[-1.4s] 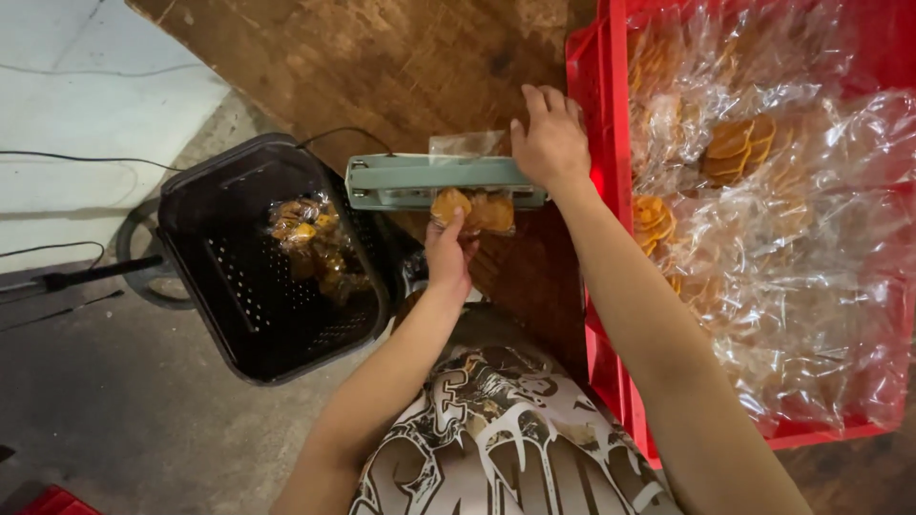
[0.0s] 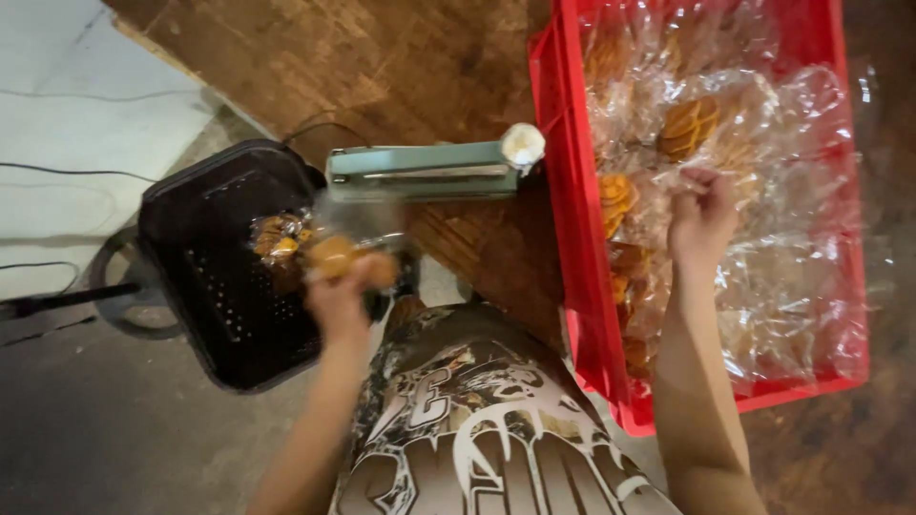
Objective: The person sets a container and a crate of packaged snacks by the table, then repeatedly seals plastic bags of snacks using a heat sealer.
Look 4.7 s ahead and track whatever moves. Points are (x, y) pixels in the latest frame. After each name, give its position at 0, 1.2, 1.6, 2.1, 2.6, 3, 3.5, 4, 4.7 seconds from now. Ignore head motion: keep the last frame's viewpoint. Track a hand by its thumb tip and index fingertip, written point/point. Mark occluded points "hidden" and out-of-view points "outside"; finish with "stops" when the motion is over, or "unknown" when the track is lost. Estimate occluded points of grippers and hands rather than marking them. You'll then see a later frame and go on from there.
clear bag of orange crackers: (733, 164) (551, 250) (536, 253) (448, 191) (433, 197) (432, 197) (431, 195) (465, 212) (309, 286)
clear bag of orange crackers: (696, 126) (696, 126) (696, 126) (696, 126) (696, 126) (696, 126) (696, 126) (703, 129) (715, 133)
left hand: (365, 263)/(341, 250) (559, 253)/(561, 230) (517, 257)/(519, 241) (436, 206)/(430, 196) (424, 207)/(422, 199) (428, 207)/(423, 204) (434, 202)/(418, 197) (471, 215)/(453, 204) (319, 289)/(319, 288)
right hand: (687, 195)/(689, 172) (607, 240)/(594, 229) (582, 220)/(580, 181) (550, 125)/(550, 105) (467, 117)/(469, 92) (464, 121)/(469, 94) (467, 121)/(472, 97) (673, 88)/(696, 58) (761, 135)/(765, 128)

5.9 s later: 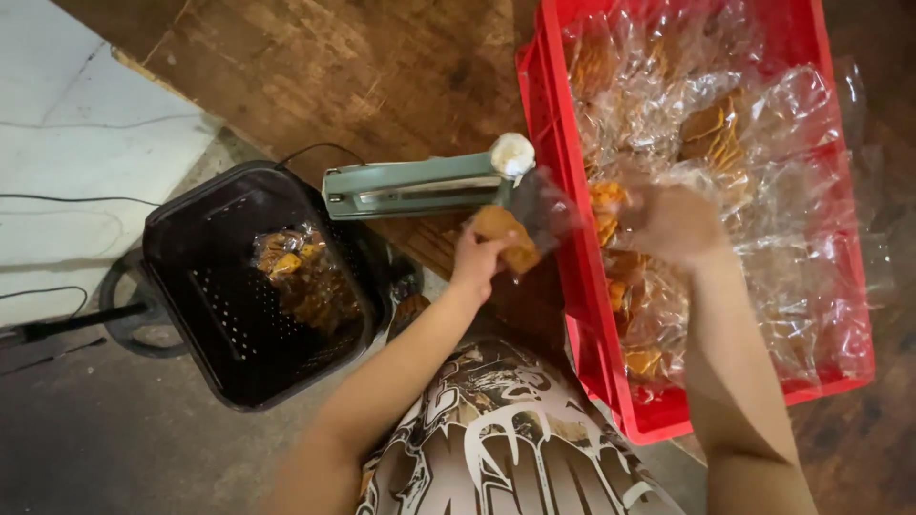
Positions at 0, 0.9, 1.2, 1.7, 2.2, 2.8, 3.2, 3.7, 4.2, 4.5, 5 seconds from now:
clear bag of orange crackers: (514, 229) (436, 196) (434, 199) (433, 200) (438, 200) (496, 233) (369, 274) hidden hidden hidden hidden
clear bag of orange crackers: (721, 130) (721, 130) (721, 130) (721, 130) (721, 130) (721, 130) (721, 130) (728, 125) (571, 240) (544, 254) (463, 198)
left hand: (513, 236)/(502, 218) (434, 203)/(421, 199) (434, 203)/(421, 203) (433, 204)/(421, 202) (437, 201)/(427, 199) (491, 237)/(483, 231) (367, 288)/(361, 281) (379, 276)/(385, 267) (556, 242)/(566, 221) (536, 253)/(542, 240) (458, 207)/(442, 199)
right hand: (620, 213)/(615, 169) (476, 117)/(474, 98) (474, 123)/(475, 94) (474, 122)/(476, 97) (475, 123)/(480, 100) (755, 162)/(800, 131) (778, 170)/(802, 149) (758, 144)/(765, 142) (643, 243)/(643, 237) (586, 255)/(574, 207) (593, 122)/(595, 101)

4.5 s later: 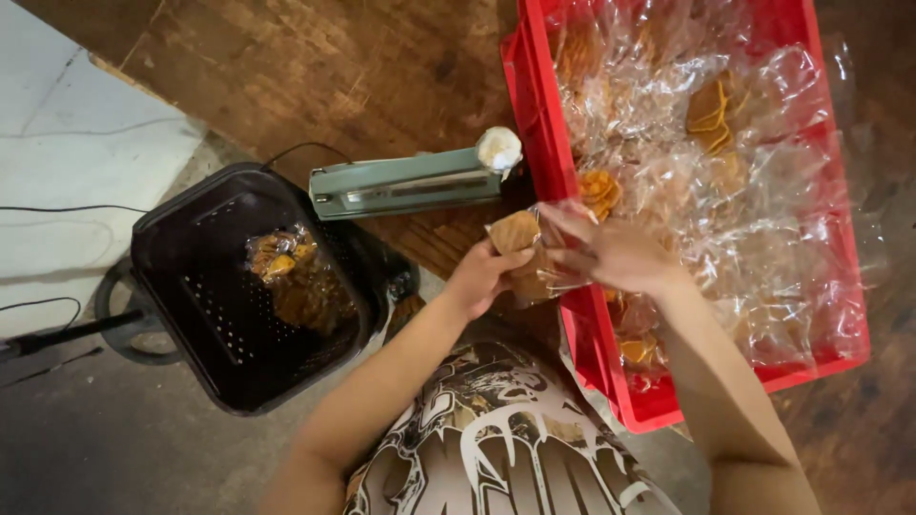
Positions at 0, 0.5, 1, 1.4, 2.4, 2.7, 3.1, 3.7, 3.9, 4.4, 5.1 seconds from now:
clear bag of orange crackers: (532, 253) (450, 196) (424, 191) (425, 190) (430, 193) (484, 212) (455, 238) hidden hidden hidden hidden
clear bag of orange crackers: (717, 110) (717, 110) (717, 110) (717, 110) (717, 110) (717, 110) (717, 110) (737, 95) (628, 134) (509, 209) (433, 191)
left hand: (525, 252)/(530, 238) (447, 207)/(431, 198) (423, 202)/(411, 197) (423, 208)/(421, 205) (431, 196)/(427, 195) (482, 220)/(477, 214) (451, 261)/(444, 237) (382, 270)/(395, 261) (514, 241)/(523, 216) (497, 220)/(495, 209) (430, 204)/(421, 198)
right hand: (573, 253)/(561, 204) (577, 119)/(579, 97) (458, 108)/(458, 86) (460, 112)/(463, 87) (478, 106)/(480, 82) (698, 93)/(760, 53) (761, 117)/(797, 115) (785, 101)/(791, 96) (725, 124)/(719, 136) (608, 175)/(619, 168) (465, 116)/(465, 102)

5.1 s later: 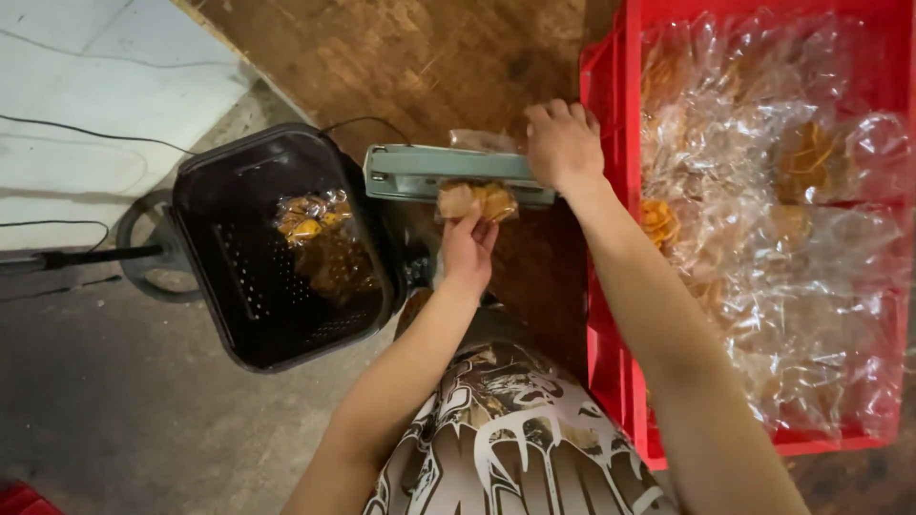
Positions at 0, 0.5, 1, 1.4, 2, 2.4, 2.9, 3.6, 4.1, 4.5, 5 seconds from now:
clear bag of orange crackers: (478, 193) (475, 196) (475, 197) (478, 194) (432, 242) hidden hidden hidden hidden hidden hidden
clear bag of orange crackers: (816, 159) (816, 159) (816, 159) (816, 159) (816, 159) (812, 154) (598, 253) (526, 206) (477, 192) stops
left hand: (475, 208)/(466, 199) (471, 208)/(468, 204) (475, 205)/(465, 201) (486, 192)/(464, 187) (437, 256)/(420, 237) (369, 258)/(387, 252) (605, 249)/(613, 234) (520, 213)/(509, 204) (470, 200)/(459, 192) stops
right hand: (533, 126)/(535, 112) (532, 121)/(536, 97) (533, 121)/(537, 97) (553, 121)/(562, 94) (856, 175)/(868, 160) (855, 151)/(854, 147) (659, 266)/(645, 248) (687, 174)/(692, 136) (539, 118)/(537, 101) (540, 117)/(548, 85) (537, 112)/(545, 76)

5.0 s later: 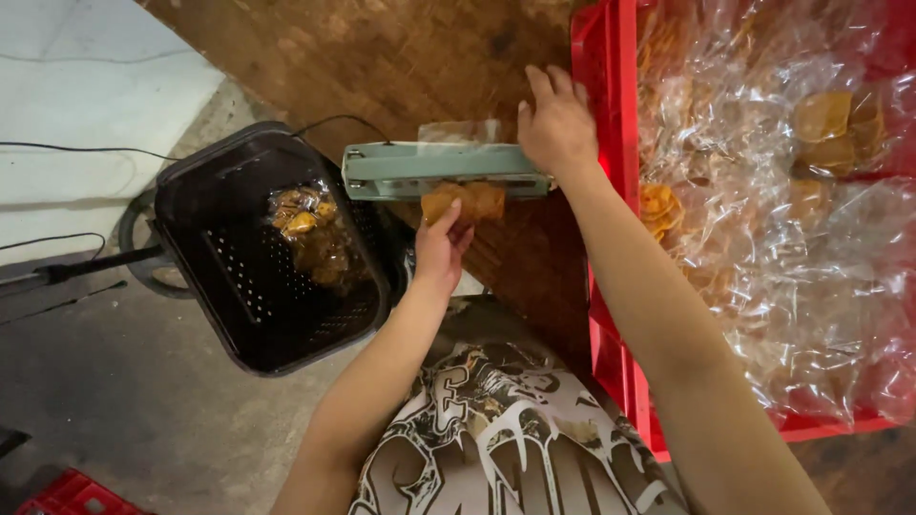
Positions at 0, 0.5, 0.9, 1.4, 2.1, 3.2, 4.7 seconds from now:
pale green heat sealer with lever: (447, 164) (465, 158) (474, 172) (474, 172) (474, 172) (474, 172) (459, 158)
clear bag of orange crackers: (462, 192) (472, 180) (521, 246) (312, 291) hidden hidden hidden
clear bag of orange crackers: (843, 133) (843, 133) (835, 133) (826, 133) (782, 191) (487, 183) (477, 185)
left hand: (456, 205)/(450, 200) (482, 185)/(460, 177) (513, 250)/(506, 226) (311, 310)/(302, 306) (576, 273)/(591, 242) (471, 196)/(467, 189) (471, 200)/(461, 198)
right hand: (526, 106)/(533, 66) (533, 99)/(537, 78) (826, 97)/(834, 79) (883, 123)/(914, 109) (902, 182)/(896, 190) (604, 136)/(601, 119) (530, 112)/(536, 85)

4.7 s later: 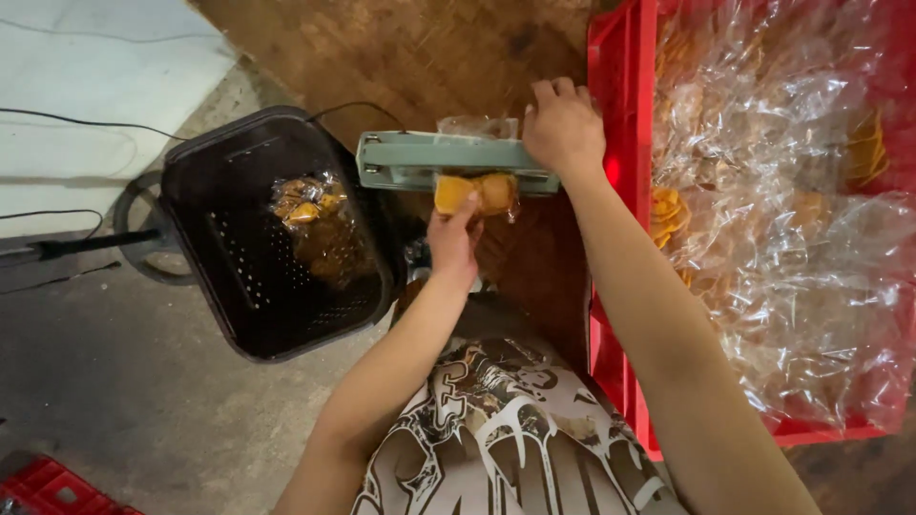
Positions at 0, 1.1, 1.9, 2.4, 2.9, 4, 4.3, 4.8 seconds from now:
clear bag of orange crackers: (477, 185) (296, 256) hidden hidden hidden hidden hidden hidden
clear bag of orange crackers: (864, 147) (864, 147) (705, 205) (522, 211) (474, 184) (471, 184) (472, 184) (472, 172)
left hand: (470, 199)/(459, 197) (298, 271)/(290, 270) (562, 253)/(578, 233) (518, 220)/(507, 206) (476, 199)/(465, 193) (475, 200)/(465, 194) (476, 200)/(464, 191) (472, 189)/(461, 181)
right hand: (530, 113)/(537, 86) (911, 189)/outside (810, 211)/(818, 205) (693, 189)/(702, 185) (570, 126)/(570, 107) (535, 107)/(542, 82) (536, 106)/(541, 87) (610, 161)/(613, 145)

